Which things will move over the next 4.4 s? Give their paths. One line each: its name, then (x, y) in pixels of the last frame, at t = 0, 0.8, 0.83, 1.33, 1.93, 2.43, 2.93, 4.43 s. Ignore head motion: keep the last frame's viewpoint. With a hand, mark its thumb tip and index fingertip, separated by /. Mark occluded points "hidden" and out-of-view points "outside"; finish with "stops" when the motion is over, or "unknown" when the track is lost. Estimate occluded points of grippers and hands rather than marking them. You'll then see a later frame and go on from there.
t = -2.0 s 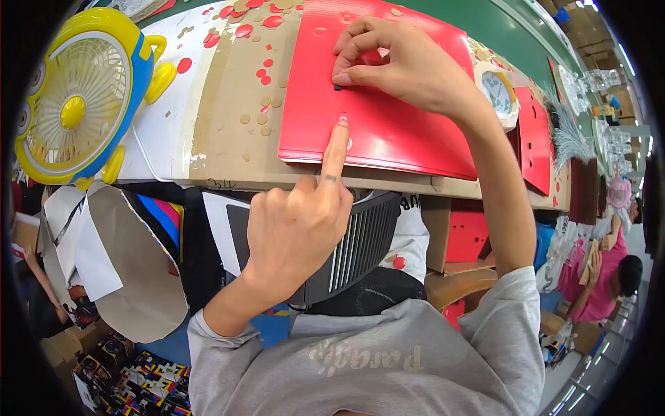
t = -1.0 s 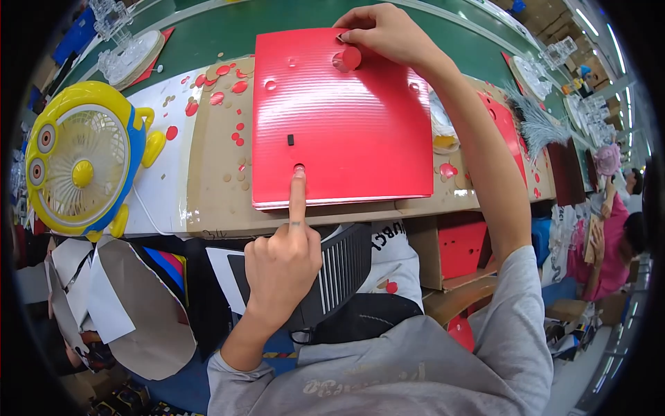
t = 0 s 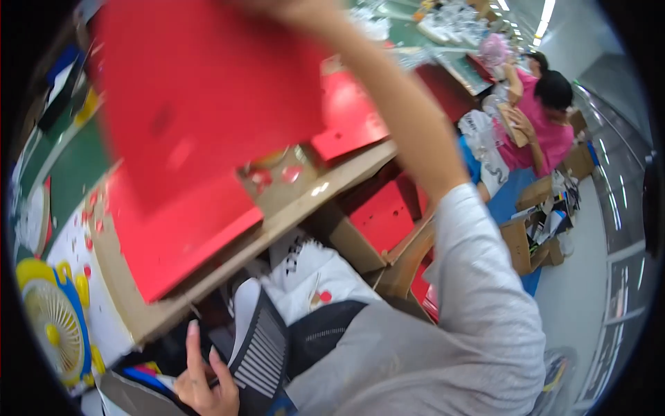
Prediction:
red cardboard sheet with holes: (208, 88) (338, 118) (338, 119) (339, 109) (345, 107) (337, 102) stops
black foam sticker sheet with white stripes: (255, 348) (273, 342) (274, 339) (293, 344) (282, 350) (299, 338) (324, 320) (303, 318)
small black foam pad: (161, 122) (346, 125) (345, 126) (337, 123) (343, 118) (336, 121) stops
left hand: (207, 353)/(189, 328) (200, 344)/(203, 363) (201, 341)/(205, 360) (226, 338)/(225, 355) (213, 348)/(213, 363) (245, 314)/(242, 328) (283, 329)/(278, 324) (261, 321)/(257, 336)
right hand: outside (308, 78)/(306, 73) (306, 76)/(306, 72) (372, 106)/(383, 109) (380, 106)/(393, 103) (291, 345)/(279, 315) (302, 322)/(291, 296) (294, 350)/(295, 346)

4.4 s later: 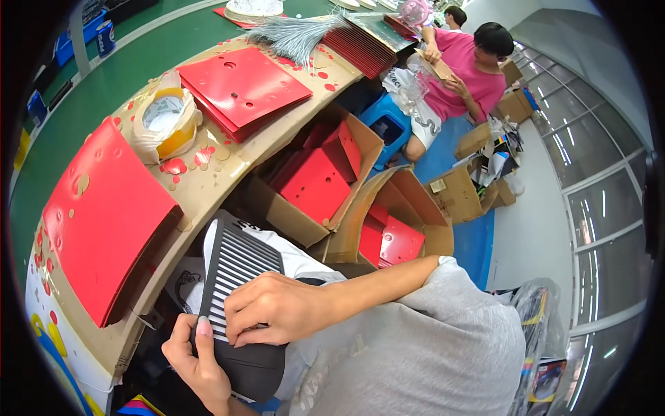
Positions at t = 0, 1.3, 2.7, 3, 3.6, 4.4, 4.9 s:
red cardboard sheet with holes: (104, 218) (104, 218) (120, 210) (117, 207) (97, 206) (251, 89) (243, 80)
black foam sticker sheet with white stripes: (241, 307) (199, 353) (168, 338) (172, 335) (183, 340) (230, 334) (223, 302)
small black foam pad: hidden hidden (121, 256) (117, 255) (98, 266) (254, 105) (257, 88)
left hand: (200, 320)/(204, 338) (180, 330)/(162, 317) (140, 327)/(103, 286) (139, 327)/(103, 285) (137, 328)/(102, 286) (194, 353)/(185, 362) (164, 278)/(167, 308)
right hand: (243, 343)/(242, 338) (129, 282)/(121, 270) (81, 174)/(79, 151) (81, 170)/(77, 146) (51, 146)/(55, 133) (217, 47)/(216, 53) (209, 48)/(211, 36)

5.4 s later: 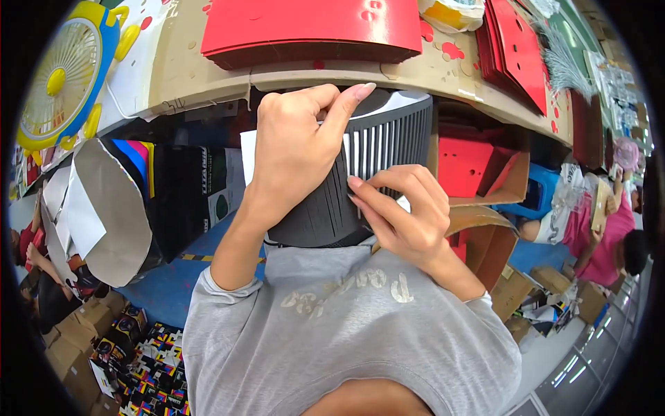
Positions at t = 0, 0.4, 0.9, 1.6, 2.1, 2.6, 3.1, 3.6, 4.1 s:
red cardboard sheet with holes: (312, 16) (312, 16) (312, 16) (312, 16) (337, 2) outside outside outside outside
black foam sticker sheet with white stripes: (348, 172) (344, 165) (302, 163) (267, 142) (272, 136) (277, 134) (278, 138) stops
small black foam pad: hidden (347, 182) (356, 163) outside (280, 15) (275, 11) (271, 8) (278, 14) (272, 8)
left hand: (356, 92)/(339, 110) (355, 86)/(349, 99) (305, 105)/(304, 74) (275, 80)/(262, 23) (267, 73)/(265, 23) (269, 73)/(259, 21) (273, 73)/(257, 21) (274, 76)/(258, 25) (269, 75)/(261, 24)
right hand: (362, 200)/(356, 180) (354, 194)/(354, 175) (358, 161)/(363, 142) outside outside outside outside outside outside

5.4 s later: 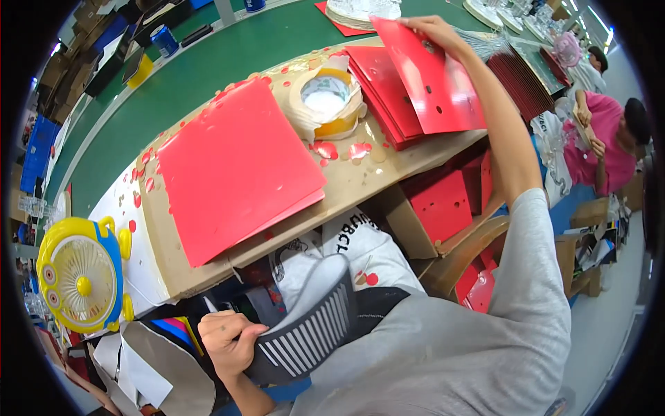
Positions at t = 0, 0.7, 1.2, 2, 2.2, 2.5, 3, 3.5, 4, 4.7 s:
red cardboard sheet with holes: (431, 78) (413, 85) stops
red cardboard sheet with holes: (237, 168) (237, 168) (237, 168) (237, 168) (237, 168) (237, 168) (237, 168) (237, 168) (253, 155) (225, 155)
black foam sticker sheet with white stripes: (303, 331) (353, 301) (354, 283) (330, 303) (324, 333) (269, 315) (255, 302) (256, 300) (261, 299) (263, 301)
small black foam pad: (428, 89) hidden hidden (409, 97) hidden hidden hidden hidden hidden hidden
small black foam pad: hidden hidden hidden hidden hidden (212, 198) (208, 205) (206, 209) (216, 201) (192, 217)
left hand: (257, 317)/(249, 331) (326, 244)/(312, 274) (322, 240)/(316, 271) (269, 268)/(270, 292) (284, 302)/(274, 269) (263, 277)/(222, 230) (246, 263)/(215, 225) (243, 261)/(219, 225) (250, 253)/(218, 224) (244, 254)/(218, 228)
right hand: (403, 22)/(402, 31) (408, 107)/(395, 82) (367, 315)/(361, 304) (315, 344)/(315, 337) (249, 243)/(240, 236) (214, 188)/(218, 180) (210, 198)/(213, 191) (205, 173)/(190, 141) (210, 115)/(208, 90) (184, 101)/(180, 70)

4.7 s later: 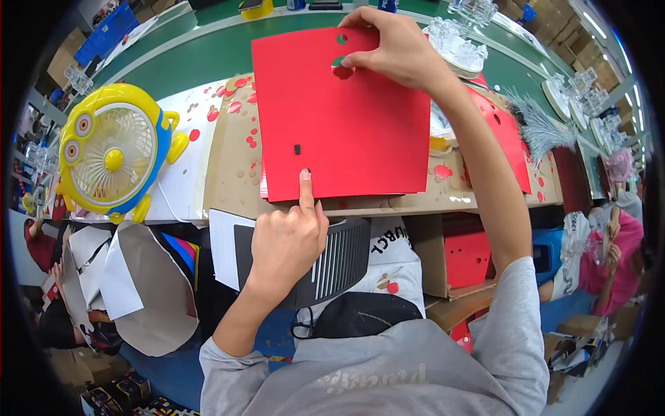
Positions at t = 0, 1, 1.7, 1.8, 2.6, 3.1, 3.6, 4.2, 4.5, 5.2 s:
red cardboard sheet with holes: (343, 116) (495, 142) (505, 141) stops
red cardboard sheet with holes: hidden (355, 130) (355, 130) (355, 130) (355, 130) (355, 130) (355, 130) (355, 130) (368, 129) (372, 107)
black foam sticker sheet with white stripes: (312, 260) (364, 297) (404, 282) (407, 275) (392, 280) (331, 273) (320, 260) (321, 258) (322, 255) (320, 260)
small black foam pad: (297, 149) (485, 148) (499, 153) (499, 153) (499, 153) hidden hidden hidden hidden hidden
small black foam pad: hidden hidden hidden hidden (387, 310) (353, 147) (331, 132) (331, 134) (332, 138) (327, 130)
left hand: (316, 208)/(307, 173) (326, 260)/(304, 271) (400, 211)/(375, 242) (407, 207)/(381, 243) (398, 210)/(378, 250) (337, 213)/(332, 177) (338, 205)/(332, 156) (334, 212)/(331, 160) (335, 210)/(329, 160) (330, 209)/(324, 158)
right hand: (349, 51)/(354, 25) (498, 93)/(493, 100) (462, 232)/(457, 204) (406, 316)/(402, 294) (391, 315)/(394, 304) (362, 151)/(365, 145) (335, 127)/(342, 126) (370, 75)/(368, 59) (375, 86)/(379, 71) (384, 36)/(387, 31)

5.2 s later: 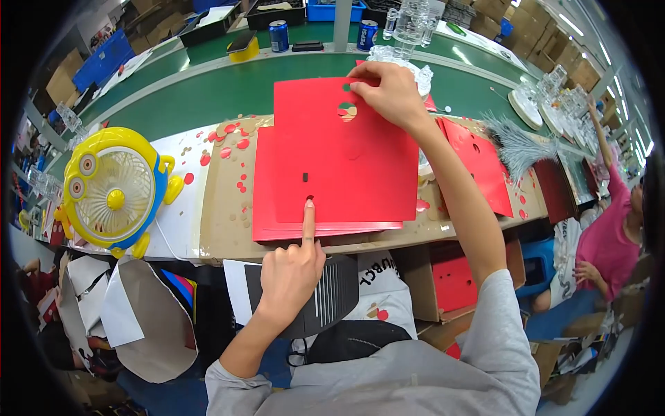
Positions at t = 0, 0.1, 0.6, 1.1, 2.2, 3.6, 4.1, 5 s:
red cardboard sheet with holes: (346, 151) (345, 149) (442, 118) (464, 169) (480, 170) stops
black foam sticker sheet with white stripes: (306, 294) (308, 296) (307, 309) (369, 330) (405, 314) (405, 293) (406, 285) (379, 278)
small black foam pad: (306, 177) (304, 177) (414, 136) (465, 177) (478, 174) stops
left hand: (313, 247)/(304, 202) (312, 248)/(302, 202) (295, 279)/(296, 266) (327, 278)/(311, 298) (364, 272)/(345, 302) (405, 236)/(389, 263) (345, 221)/(347, 261) (298, 238)/(313, 264)
right hand: (352, 83)/(356, 76) (353, 82)/(354, 75) (455, 58)/(450, 47) (463, 130)/(462, 129) (369, 350)/(371, 327) (389, 331)/(397, 324) (375, 341)/(384, 337) (357, 340)/(361, 334)

